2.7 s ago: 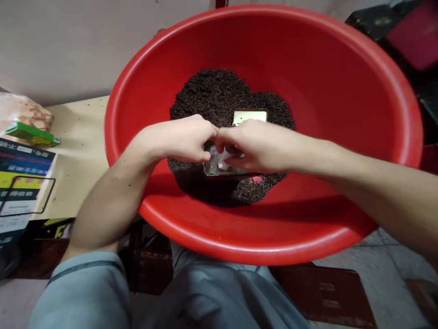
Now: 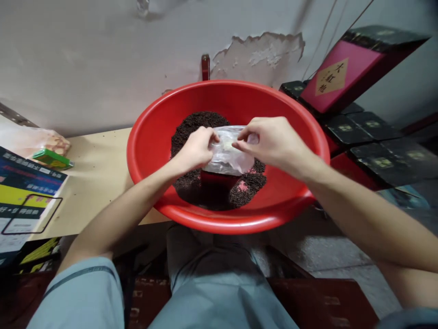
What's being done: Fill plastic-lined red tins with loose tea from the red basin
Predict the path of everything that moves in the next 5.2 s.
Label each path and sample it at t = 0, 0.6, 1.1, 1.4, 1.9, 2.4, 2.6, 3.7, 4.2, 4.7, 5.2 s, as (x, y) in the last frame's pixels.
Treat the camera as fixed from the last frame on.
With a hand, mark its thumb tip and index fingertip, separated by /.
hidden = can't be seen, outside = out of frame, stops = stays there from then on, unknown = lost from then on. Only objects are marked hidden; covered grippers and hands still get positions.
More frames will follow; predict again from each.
clear plastic liner bag: (228, 152) (221, 150) (214, 156) (214, 161) (220, 157) (223, 159) (222, 164) (220, 163) (220, 163) (220, 166) (219, 167)
left hand: (207, 154)/(217, 143) (198, 153)/(212, 144) (198, 164)/(217, 150) (198, 165)/(218, 155) (197, 154)/(210, 143) (196, 164)/(210, 151) (207, 173)/(217, 165) (203, 177)/(200, 181) (187, 170)/(193, 169) (198, 163)/(203, 161) (203, 151)/(203, 153)
right hand: (237, 143)/(237, 144) (235, 155)/(224, 146) unknown

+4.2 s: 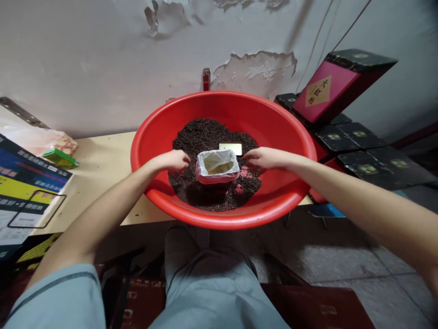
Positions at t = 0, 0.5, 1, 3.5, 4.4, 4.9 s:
red rectangular tea tin: (217, 178) (217, 172) (216, 175) (201, 158) (191, 161) (193, 162)
clear plastic liner bag: (217, 165) (217, 168) (216, 169) (198, 142) (191, 153) (191, 154)
left hand: (186, 171)/(192, 170) (196, 164)/(201, 163) (202, 154)/(201, 155) (184, 149)/(185, 148) (191, 155)/(193, 146) (191, 138)/(186, 139)
right hand: (246, 167)/(239, 168) (230, 159)/(224, 158) (227, 148)/(227, 148) (243, 169)/(245, 169) (243, 176)/(248, 175) (223, 194)/(228, 191)

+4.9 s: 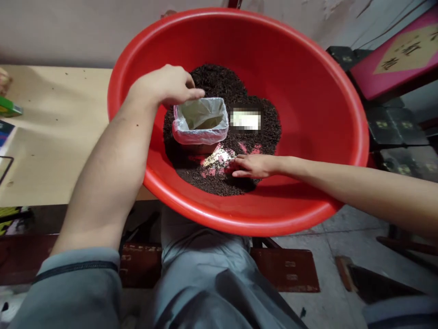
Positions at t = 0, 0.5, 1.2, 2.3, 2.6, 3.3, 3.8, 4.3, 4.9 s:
left hand: (203, 94)/(191, 96) (198, 86)/(187, 96) (193, 94)/(185, 101) (186, 102)/(185, 101) (190, 99)/(185, 101) (186, 96)/(179, 104) (186, 102)/(180, 109) (183, 108)/(181, 111) (184, 109)/(181, 112)
right hand: (231, 176)/(233, 171) (207, 176)/(212, 185) (207, 191)/(197, 186) (184, 117)/(175, 108) (187, 108)/(185, 108) (207, 191)/(196, 184) (197, 182)/(191, 178) (182, 115)/(178, 114) (187, 107)/(184, 104)

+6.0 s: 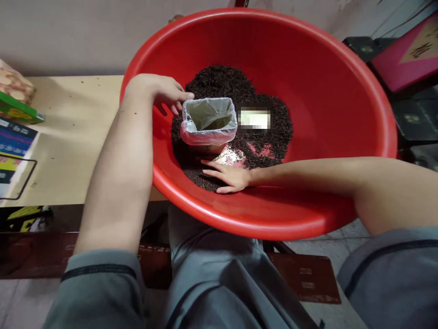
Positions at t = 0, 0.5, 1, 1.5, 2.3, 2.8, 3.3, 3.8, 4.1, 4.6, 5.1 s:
left hand: (193, 99)/(185, 110) (192, 104)/(186, 112) (197, 109)/(189, 113) (189, 113)/(190, 114) (198, 112)/(191, 113) (196, 112)/(186, 114) (194, 111)/(188, 113) (191, 114)/(188, 115) (194, 113)/(189, 114) (195, 110)/(189, 112) (198, 109)/(188, 114)
right hand: (216, 192)/(201, 171) (204, 188)/(200, 183) (197, 178)/(193, 174) (186, 115)/(185, 111) (212, 192)/(195, 180) (197, 184)/(191, 179) (193, 154)/(191, 148) (191, 118)/(189, 113) (193, 93)/(194, 97) (238, 80)/(234, 69) (221, 139)/(219, 132)

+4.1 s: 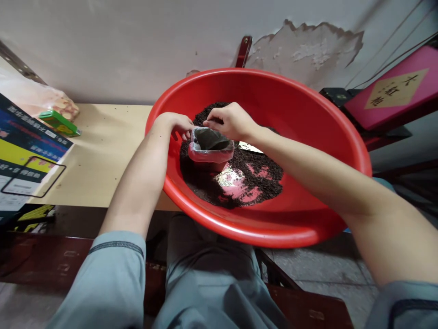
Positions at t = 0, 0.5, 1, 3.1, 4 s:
left hand: (203, 136)/(198, 136) (204, 134)/(198, 135) (206, 133)/(198, 136) (277, 58)/(279, 59) (189, 135)/(194, 134)
right hand: (203, 122)/(204, 125) (239, 114)/(236, 106) (224, 159)/(223, 153) (193, 132)/(198, 134) (254, 147)/(252, 137)

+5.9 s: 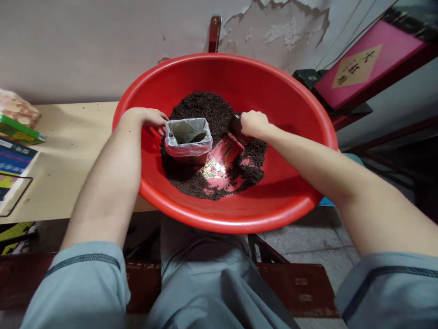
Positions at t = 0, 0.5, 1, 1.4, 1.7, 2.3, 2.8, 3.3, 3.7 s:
left hand: (166, 129)/(172, 126) (164, 131)/(174, 125) (173, 134)/(175, 133) (179, 142)/(181, 148) (177, 138)/(173, 142) (173, 139)/(177, 139) (176, 140)/(181, 137) (178, 140)/(181, 136) (173, 138)/(178, 135)

